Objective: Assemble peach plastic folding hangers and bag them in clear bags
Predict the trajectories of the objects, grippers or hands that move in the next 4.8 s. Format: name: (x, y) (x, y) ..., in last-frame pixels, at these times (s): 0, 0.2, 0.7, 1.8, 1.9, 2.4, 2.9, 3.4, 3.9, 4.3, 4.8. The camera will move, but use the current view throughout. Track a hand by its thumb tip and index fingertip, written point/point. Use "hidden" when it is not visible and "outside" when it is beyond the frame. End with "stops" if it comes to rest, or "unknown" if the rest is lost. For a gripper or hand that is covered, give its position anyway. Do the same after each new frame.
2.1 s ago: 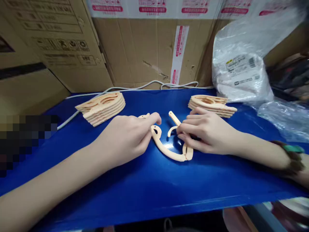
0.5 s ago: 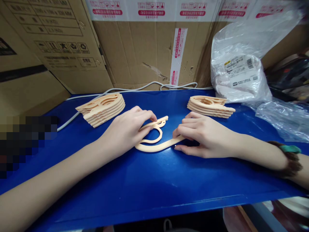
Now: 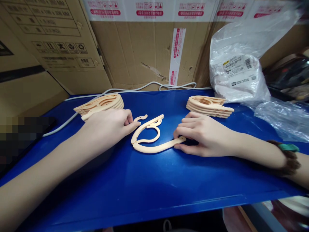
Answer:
peach folding hanger: (152, 137) (152, 137) (154, 139) (150, 135) (150, 135) (152, 141) (154, 143) (156, 136) (157, 133) stops
small peach hanger clip piece: (139, 119) (138, 117) (154, 110) (180, 126) (179, 128) (187, 131) (190, 131) (188, 126) (177, 122) (179, 125) (179, 127)
left hand: (141, 122)/(128, 128) (137, 122)/(125, 128) (157, 121)/(146, 131) (149, 125)/(150, 123) (149, 124)/(150, 123) (158, 133)/(157, 127) (166, 149)/(159, 143) (166, 139)/(159, 142) (165, 135)/(158, 139) stops
right hand: (176, 147)/(178, 144) (178, 146)/(180, 144) (174, 152)/(158, 124) (177, 134)/(176, 133) (178, 135)/(175, 137) (180, 134)/(179, 129) (182, 134)/(192, 132) (185, 128)/(185, 125) (179, 126)/(181, 133) (177, 127)/(186, 137) (178, 125)/(188, 136)

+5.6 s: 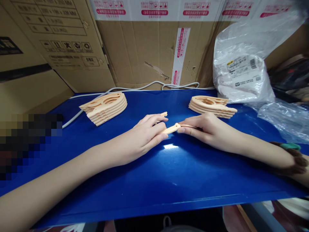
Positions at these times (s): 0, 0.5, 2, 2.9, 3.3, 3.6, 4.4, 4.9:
peach folding hanger: (164, 131) (166, 132) (168, 137) (167, 141) (165, 141) (159, 142) (159, 140) (158, 137)
small peach hanger clip piece: (180, 126) (183, 130) (190, 137) (192, 142) (193, 144) (195, 150) (193, 143) (179, 126)
left hand: (168, 135)/(167, 141) (168, 136)/(167, 140) (169, 142)/(167, 147) (170, 147)/(165, 154) (171, 146)/(166, 147) (160, 138)/(168, 135) (163, 133)/(165, 119) (161, 133)/(164, 120)
right hand: (179, 131)/(179, 138) (182, 133)/(180, 132) (181, 140)/(195, 143) (182, 146)/(198, 149) (183, 148)/(199, 151) (181, 161)/(198, 156) (181, 165)/(178, 144) (177, 152)/(179, 131)

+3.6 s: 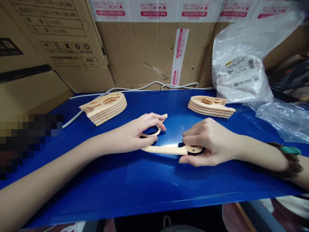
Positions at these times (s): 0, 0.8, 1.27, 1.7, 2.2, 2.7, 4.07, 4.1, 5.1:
peach folding hanger: (158, 142) (158, 139) (157, 137) (158, 141) (158, 140) (159, 137) (168, 136) (168, 136) (209, 90)
small peach hanger clip piece: (194, 150) (192, 142) (178, 126) (170, 145) hidden hidden hidden hidden hidden
left hand: (159, 137)/(167, 135) (162, 133)/(165, 119) (161, 133)/(163, 119) (163, 133)/(163, 125) (164, 138)/(165, 130) (159, 130)/(168, 132) (172, 157)/(170, 126) (172, 158)/(169, 125) (171, 136)/(164, 106)
right hand: (180, 160)/(197, 155) (179, 163)/(176, 143) (176, 151)/(178, 131) (175, 164)/(169, 148) (176, 152)/(170, 148) (176, 142)/(172, 140) (177, 152)/(171, 121) (177, 152)/(172, 121) (213, 97)/(219, 80)

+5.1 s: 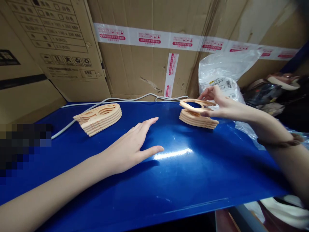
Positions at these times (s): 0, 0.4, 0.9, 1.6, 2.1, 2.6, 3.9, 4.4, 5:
stack of peach folded hangers: (99, 119) (99, 119) (99, 119) (99, 119) (99, 119) (99, 119) (103, 118) (130, 117) (141, 115)
stack of peach folded hangers: (197, 119) (197, 119) (197, 119) (197, 119) (197, 119) (197, 119) (195, 116) (175, 114) (171, 113)
left hand: (164, 147)/(158, 119) (165, 147)/(159, 120) (164, 148)/(160, 122) (165, 149)/(160, 123) (165, 149)/(160, 124) (163, 150)/(160, 123) (114, 121)/(107, 97) (129, 123)/(138, 100) (140, 123)/(150, 99)
right hand: (199, 112)/(203, 99) (199, 115)/(201, 104) (201, 117)/(201, 105) (202, 117)/(201, 106) (202, 118)/(201, 107) (203, 126)/(197, 99) (202, 126)/(192, 104) (183, 123)/(170, 101) (180, 121)/(167, 100)

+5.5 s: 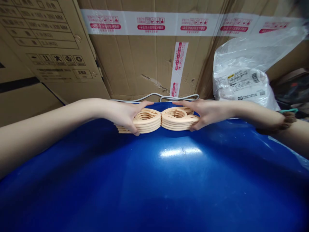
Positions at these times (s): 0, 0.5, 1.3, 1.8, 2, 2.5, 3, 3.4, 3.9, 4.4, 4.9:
clear plastic bag: (295, 144) (295, 144) (295, 144) outside (295, 156) (217, 199) (193, 196) (189, 186) (184, 180) stops
left hand: (139, 134)/(152, 101) (141, 135)/(154, 102) (160, 162)/(170, 141) (159, 172)/(163, 156) (158, 173)/(163, 156) (159, 177)/(168, 156) (155, 178)/(159, 148) (137, 176)/(154, 151) (122, 136)/(110, 111) (128, 137)/(117, 96) (131, 133)/(122, 98)
right hand: (190, 129)/(171, 104) (190, 131)/(172, 105) (238, 139)/(220, 107) (287, 150)/(285, 139) unknown

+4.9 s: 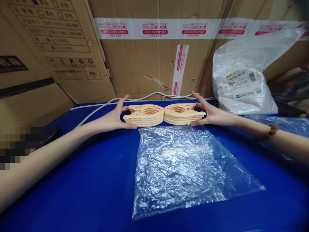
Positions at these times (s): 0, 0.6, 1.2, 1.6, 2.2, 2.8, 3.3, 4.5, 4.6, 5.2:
stack of peach folded hangers: (145, 115) (145, 109) stops
stack of peach folded hangers: (183, 114) (180, 107) stops
clear plastic bag: (183, 166) (183, 166) (183, 166) (176, 148) (179, 148) (180, 148) (179, 145) (180, 144) stops
left hand: (138, 126)/(129, 95) (139, 119)/(132, 93) (141, 121)/(143, 118) (147, 136)/(153, 127) (152, 148)/(152, 124) (149, 145)/(145, 123) (147, 149)/(145, 125) (148, 166)/(146, 124) (147, 175)/(146, 122) (147, 179)/(145, 123)
right hand: (191, 125)/(192, 91) (186, 118)/(186, 89) (202, 104)/(201, 80) (183, 152)/(171, 127) (193, 156)/(176, 129) (201, 158)/(181, 129) (198, 146)/(184, 125) (193, 166)/(175, 125) (193, 165)/(175, 125) (200, 101)/(196, 93)

